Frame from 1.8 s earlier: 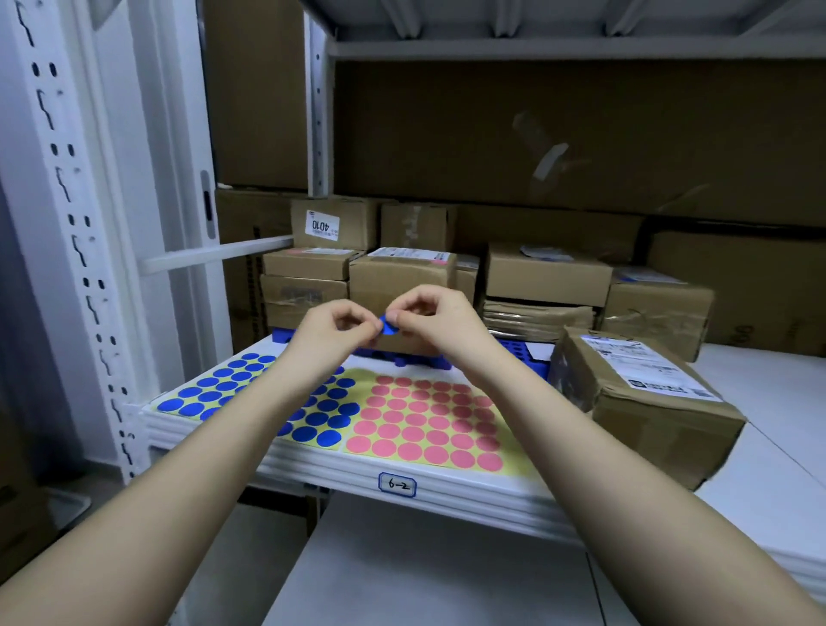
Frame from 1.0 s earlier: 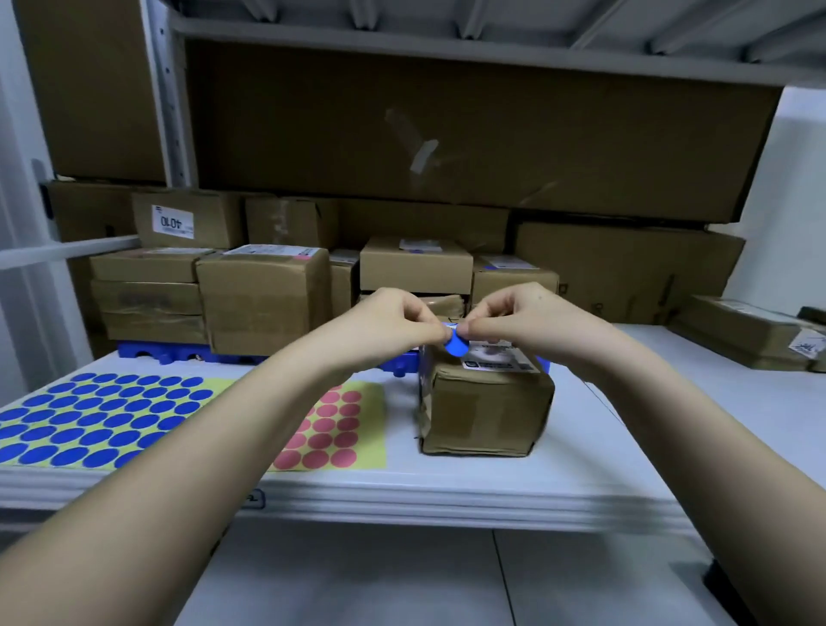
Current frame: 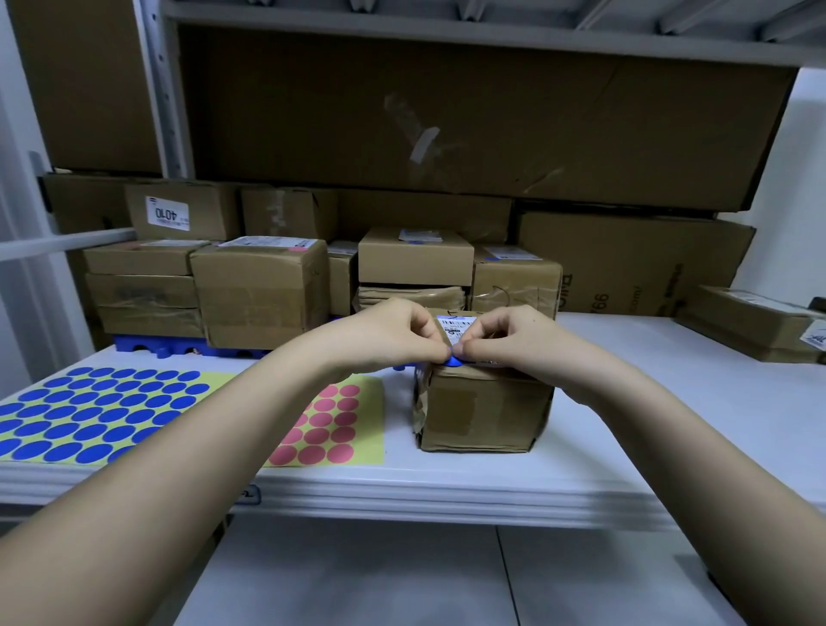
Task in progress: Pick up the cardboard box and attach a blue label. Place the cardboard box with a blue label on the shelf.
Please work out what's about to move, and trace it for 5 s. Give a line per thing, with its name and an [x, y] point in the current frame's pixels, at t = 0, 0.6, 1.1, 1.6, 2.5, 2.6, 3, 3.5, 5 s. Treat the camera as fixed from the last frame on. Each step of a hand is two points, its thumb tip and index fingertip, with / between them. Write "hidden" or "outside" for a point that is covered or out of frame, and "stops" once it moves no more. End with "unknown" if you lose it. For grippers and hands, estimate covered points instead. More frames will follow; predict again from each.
small taped cardboard box: [483, 394] [483, 394] [483, 394] [483, 394] [505, 334] [510, 322] [549, 234] [536, 196] [503, 221]
round blue sticker: [453, 360] [451, 365] [452, 365] [451, 359] [467, 316] [473, 304] [510, 212] hidden hidden
left hand: [447, 355]/[446, 363] [452, 358]/[437, 338] [456, 355]/[446, 345] [436, 317]/[441, 327] [473, 292]/[467, 264] [475, 282]/[474, 257] [492, 200]/[504, 213] [487, 176]/[505, 194] [483, 246]/[461, 233]
right hand: [451, 352]/[457, 363] [443, 355]/[461, 335] [445, 357]/[453, 345] [533, 311]/[515, 320] [556, 303]/[507, 303] [563, 291]/[511, 296] [597, 206]/[558, 214] [564, 138]/[555, 175] [508, 222]/[543, 216]

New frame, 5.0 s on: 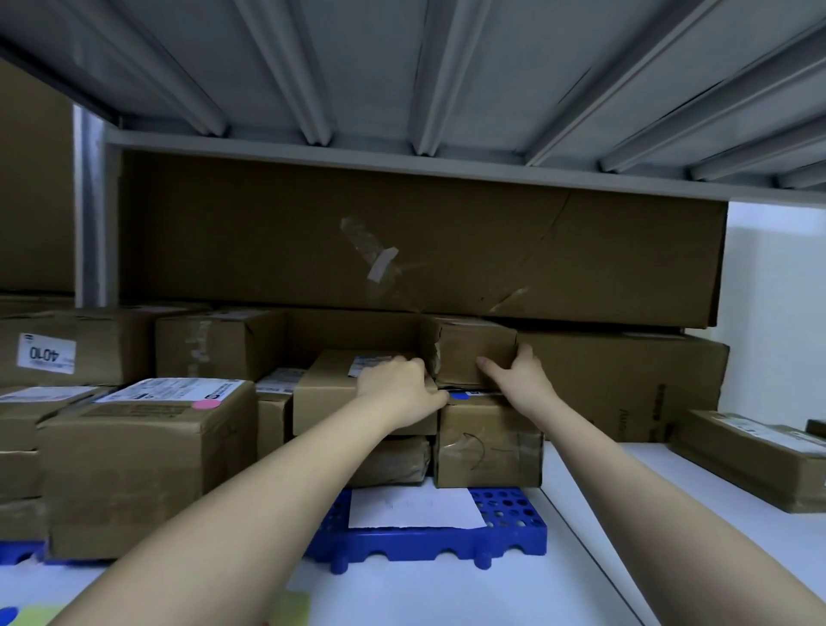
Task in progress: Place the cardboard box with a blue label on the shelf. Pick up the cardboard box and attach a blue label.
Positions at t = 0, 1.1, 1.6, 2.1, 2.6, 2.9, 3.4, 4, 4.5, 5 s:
cardboard box with yellow-logo shipping label: [761, 456] [761, 456] [761, 456] [761, 456] [766, 452] [746, 438] [681, 433] [510, 431] [422, 466] [418, 487]
left hand: [448, 386]/[422, 367] [506, 357]/[493, 338] [707, 458]/[642, 404] [772, 491]/[706, 441] [781, 496]/[718, 453] [758, 450]/[714, 448] [687, 436]/[628, 429] [477, 466]/[449, 403] [366, 506]/[356, 431] [377, 521]/[348, 432]
right hand: [475, 353]/[514, 343] [559, 374]/[558, 369] [729, 450]/[750, 424] [792, 471]/outside [782, 460]/outside [774, 449]/[824, 436] [755, 491]/[770, 448] [557, 461]/[557, 419] [457, 490]/[468, 436] [458, 522]/[472, 446]

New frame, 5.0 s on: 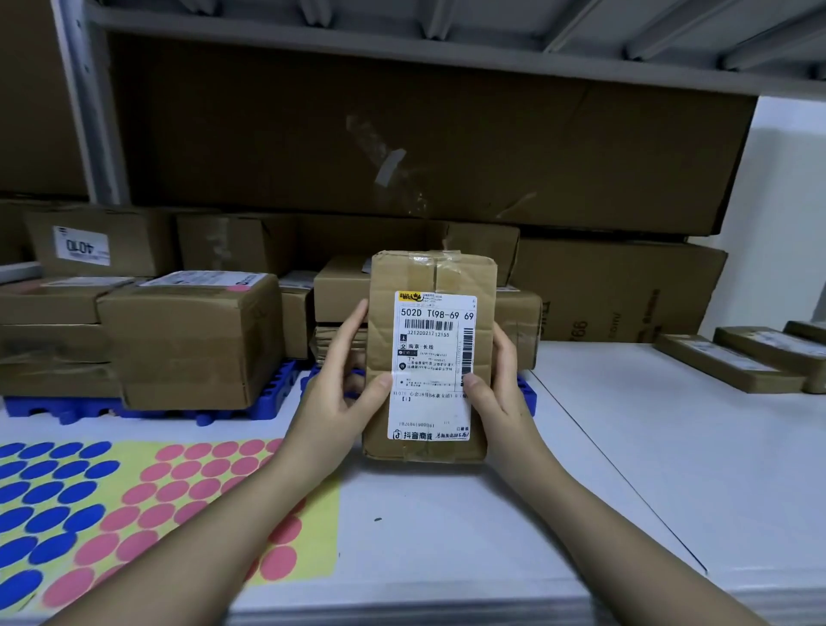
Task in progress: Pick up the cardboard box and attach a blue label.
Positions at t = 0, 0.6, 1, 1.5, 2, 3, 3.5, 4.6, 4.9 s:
cardboard box with yellow-logo shipping label: [429, 356] [429, 363] [442, 366] [465, 425] [457, 438] stops
left hand: [397, 371]/[369, 304] [382, 361]/[370, 313] [401, 346]/[393, 317] [415, 382]/[412, 376] [409, 394]/[408, 420] [215, 423]/[217, 421] [53, 478]/[66, 474] [71, 503]/[71, 509] [33, 509]/[65, 506]
right hand: [464, 377]/[477, 321] [456, 372]/[478, 319] [475, 353]/[482, 327] [502, 385]/[486, 388] [478, 389]/[469, 396] [278, 398]/[272, 404] [100, 481]/[88, 482] [101, 503]/[92, 509] [88, 491]/[80, 501]

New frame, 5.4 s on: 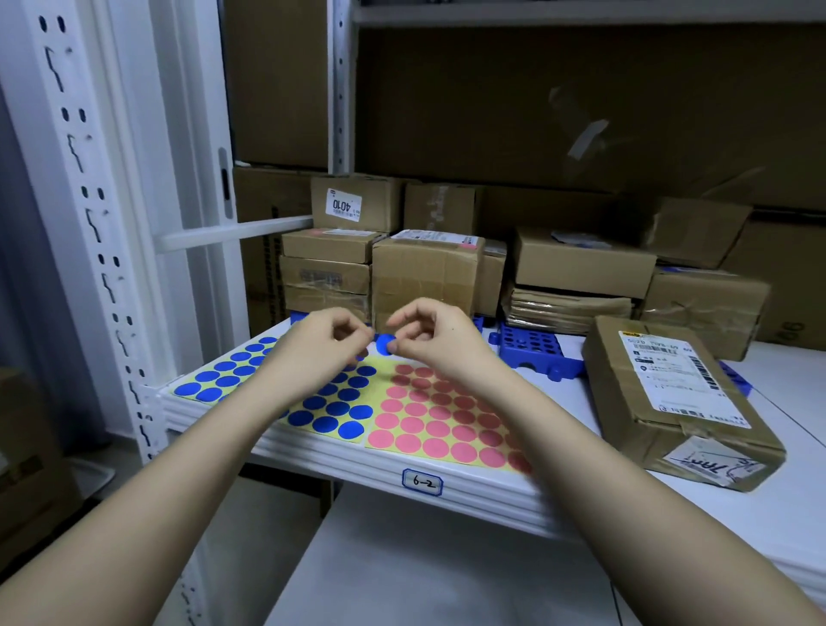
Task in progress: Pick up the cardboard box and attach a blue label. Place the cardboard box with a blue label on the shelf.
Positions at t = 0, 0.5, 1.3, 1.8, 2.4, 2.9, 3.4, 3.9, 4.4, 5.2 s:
cardboard box with yellow-logo shipping label: [678, 400] [678, 400] [678, 400] [678, 400] [678, 400] [678, 400] [674, 398] [644, 332] [609, 305] [578, 315]
round blue sticker: [385, 343] [546, 331] [652, 404] [649, 412] [642, 413] [645, 410] [628, 407] [687, 395] [675, 352] hidden
left hand: [372, 327]/[373, 339] [535, 326]/[533, 334] [654, 390]/[638, 404] [671, 398]/[652, 404] [645, 400]/[617, 395] [648, 410]/[614, 393] [643, 373]/[618, 353] [601, 323]/[528, 283] [563, 313]/[533, 290] [534, 317]/[506, 293]
right hand: [387, 344]/[390, 328] [552, 321]/[560, 320] [649, 383]/[668, 405] [647, 391]/[668, 405] [648, 390]/[667, 376] [674, 391]/[679, 377] [705, 399]/[709, 396] [722, 324]/[713, 313] [676, 272]/[712, 263] [630, 318]/[670, 283]

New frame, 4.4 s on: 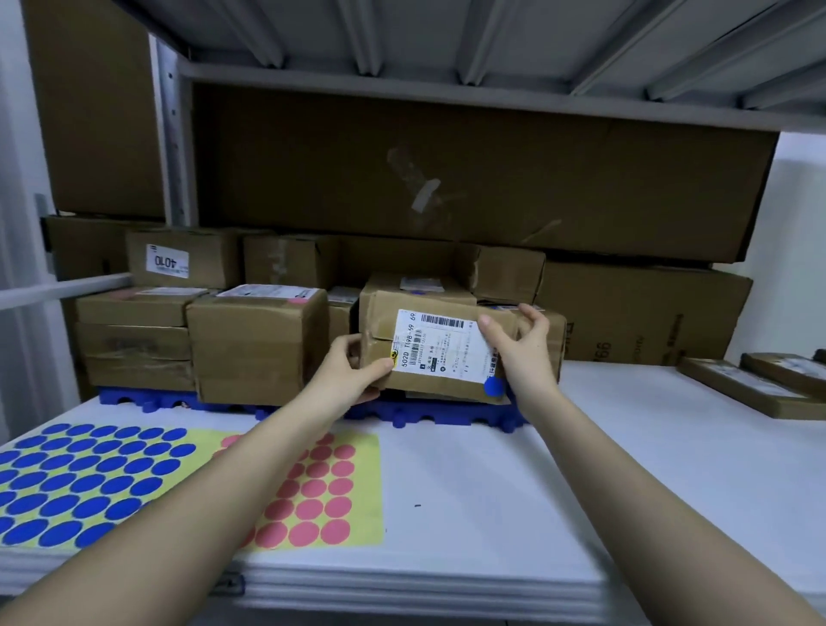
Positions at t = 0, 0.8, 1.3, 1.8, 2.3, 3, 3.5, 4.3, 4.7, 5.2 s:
cardboard box with yellow-logo shipping label: [439, 347] [422, 356] [419, 356] [417, 356] [417, 356] [395, 353] stops
round blue sticker: [494, 386] hidden hidden hidden [465, 390] stops
flat cardboard box with white shipping label: [752, 387] [752, 387] [752, 387] [752, 387] [752, 387] [752, 387] [752, 387] [752, 387] [737, 388] [728, 372]
left hand: [392, 361]/[369, 340] [372, 366]/[347, 343] [388, 376]/[346, 336] [372, 371]/[341, 337] [381, 363]/[345, 310] [539, 311]/[536, 324] [688, 375]/[669, 345] [733, 405]/[710, 372] [727, 403]/[703, 374] [729, 389]/[694, 379]
right hand: [481, 315]/[513, 304] [457, 358]/[488, 323] [456, 365]/[479, 337] [464, 357]/[482, 342] [466, 351]/[491, 334] [598, 351]/[582, 348] [735, 378]/[733, 373] [757, 400]/[773, 394] [744, 406]/[782, 393] [723, 401]/[782, 387]

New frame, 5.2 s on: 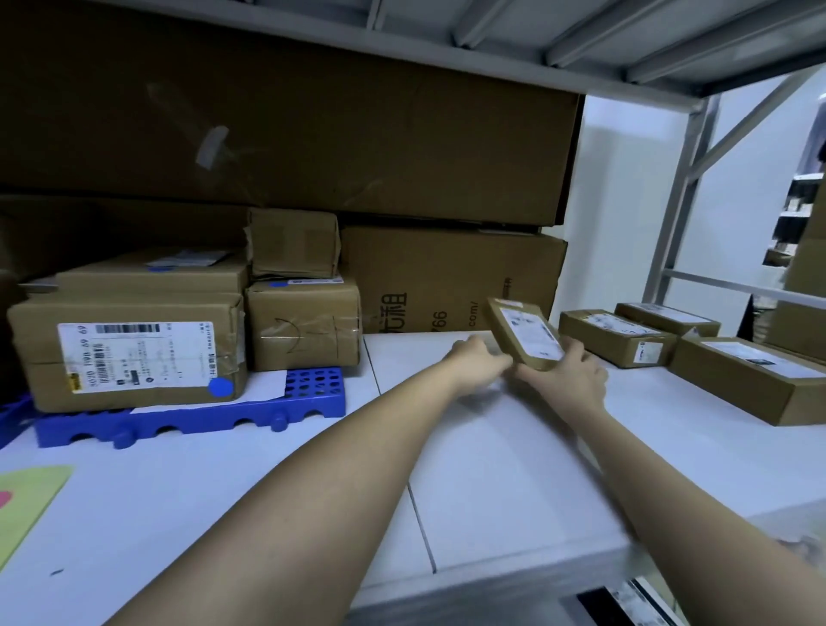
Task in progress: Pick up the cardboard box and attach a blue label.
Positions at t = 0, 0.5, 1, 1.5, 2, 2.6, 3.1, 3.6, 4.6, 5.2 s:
flat cardboard box with white shipping label: [527, 334] [422, 307] [285, 308] [181, 358] [172, 400] [170, 410] [173, 419] [173, 468] [46, 571] [46, 571]
left hand: [508, 354]/[488, 345] [403, 328]/[379, 312] [228, 348]/[213, 284] [93, 408]/[82, 328] [101, 462]/[77, 377] [100, 473]/[83, 401] [94, 466]/[80, 404] [109, 478]/[116, 414] outside outside
right hand: [513, 365]/[566, 345] [381, 371]/[468, 313] [308, 354]/[331, 307] [204, 407]/[232, 353] [196, 440]/[221, 388] [219, 433]/[227, 393] [237, 439]/[242, 401] [223, 450]/[232, 438] [48, 436]/[45, 435] outside

